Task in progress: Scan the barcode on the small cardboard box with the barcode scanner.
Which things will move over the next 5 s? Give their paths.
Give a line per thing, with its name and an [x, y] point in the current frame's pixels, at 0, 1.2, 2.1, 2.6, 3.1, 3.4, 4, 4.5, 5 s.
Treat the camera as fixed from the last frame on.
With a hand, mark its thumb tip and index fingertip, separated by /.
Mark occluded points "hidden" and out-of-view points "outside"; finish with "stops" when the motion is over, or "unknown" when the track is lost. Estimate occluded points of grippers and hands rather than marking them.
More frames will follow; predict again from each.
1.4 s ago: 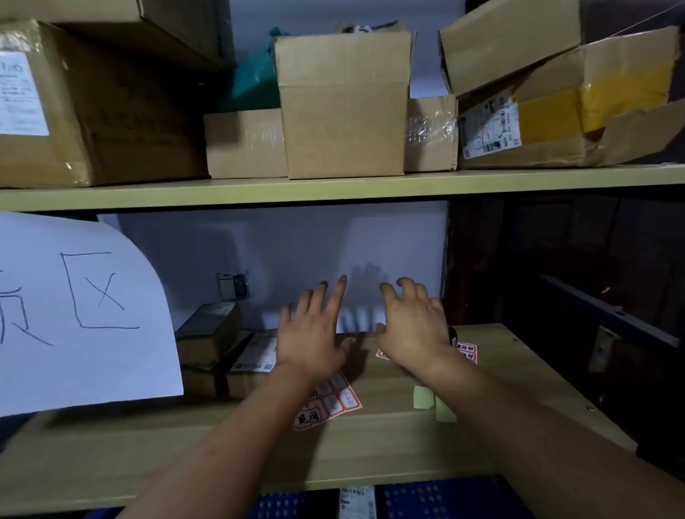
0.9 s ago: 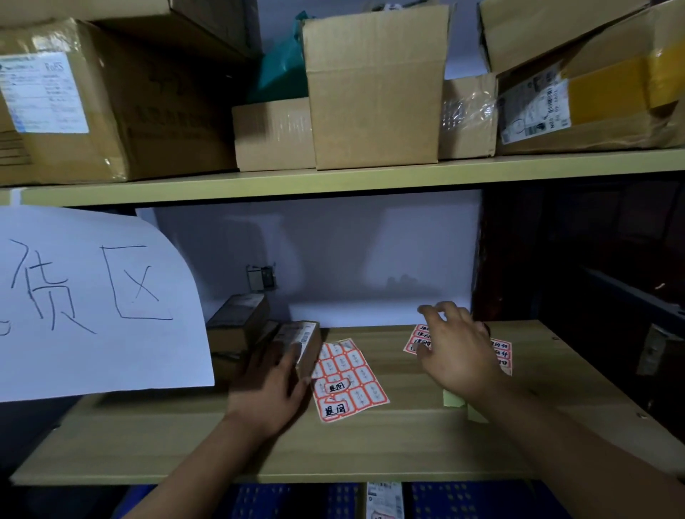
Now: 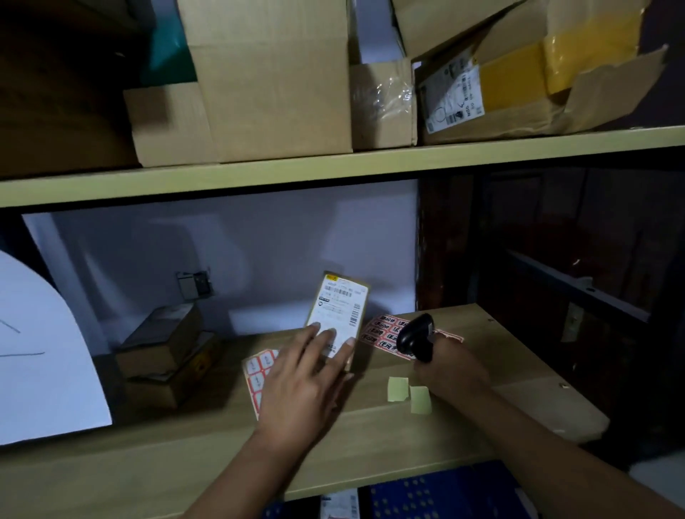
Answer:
small cardboard box with white shipping label: [336, 319] [321, 309] [318, 310] [323, 310] [326, 311] [326, 310] [329, 310] [329, 312] [313, 322]
black handheld barcode scanner: [421, 345] [383, 310] [377, 318] [363, 320] [361, 319] [358, 319] [364, 320] [369, 323] [400, 334]
left hand: [346, 371]/[344, 341] [326, 403]/[336, 344] [328, 410]/[335, 341] [332, 393]/[337, 341] [327, 399]/[338, 345] [330, 395]/[338, 345] [330, 394]/[340, 342] [333, 394]/[341, 340] [325, 378]/[325, 343]
right hand: [423, 362]/[425, 355] [379, 283]/[367, 311] [376, 288]/[357, 315] [368, 288]/[350, 329] [363, 288]/[349, 316] [361, 288]/[348, 320] [364, 287]/[350, 314] [374, 287]/[354, 316] [395, 347]/[395, 334]

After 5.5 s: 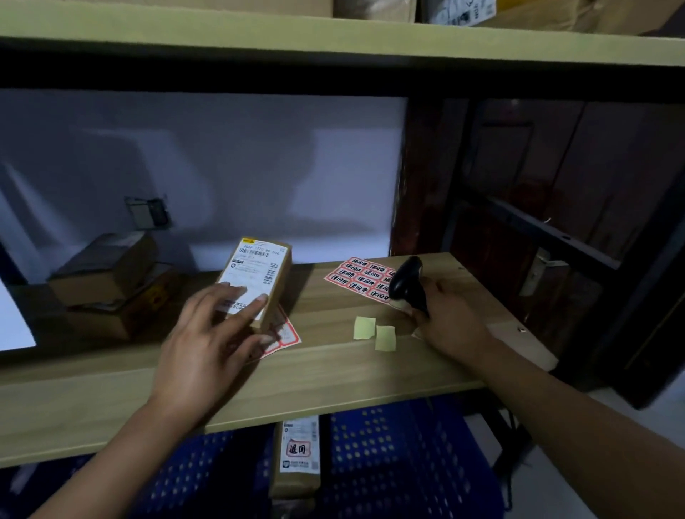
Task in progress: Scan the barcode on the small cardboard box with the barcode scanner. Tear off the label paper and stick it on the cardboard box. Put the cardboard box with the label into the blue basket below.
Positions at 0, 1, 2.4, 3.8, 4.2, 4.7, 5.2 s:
small cardboard box with white shipping label: [253, 284] [170, 305] [252, 279] [268, 267] [265, 262] [270, 363] [291, 505]
black handheld barcode scanner: [413, 291] [424, 300] stops
red-bordered sticker with handwritten characters: hidden [231, 359] [257, 293] [285, 282] [279, 275] [279, 364] [292, 469]
left hand: [262, 334]/[257, 299] [197, 360]/[183, 322] [272, 334]/[265, 302] [273, 320]/[258, 276] [272, 319]/[256, 277] [273, 432]/[255, 371] outside/[291, 472]
right hand: [410, 308]/[421, 277] [237, 358]/[225, 350] [249, 284]/[256, 276] [290, 273]/[307, 260] [275, 322]/[278, 280] [297, 422]/[288, 373] [316, 510]/[291, 477]

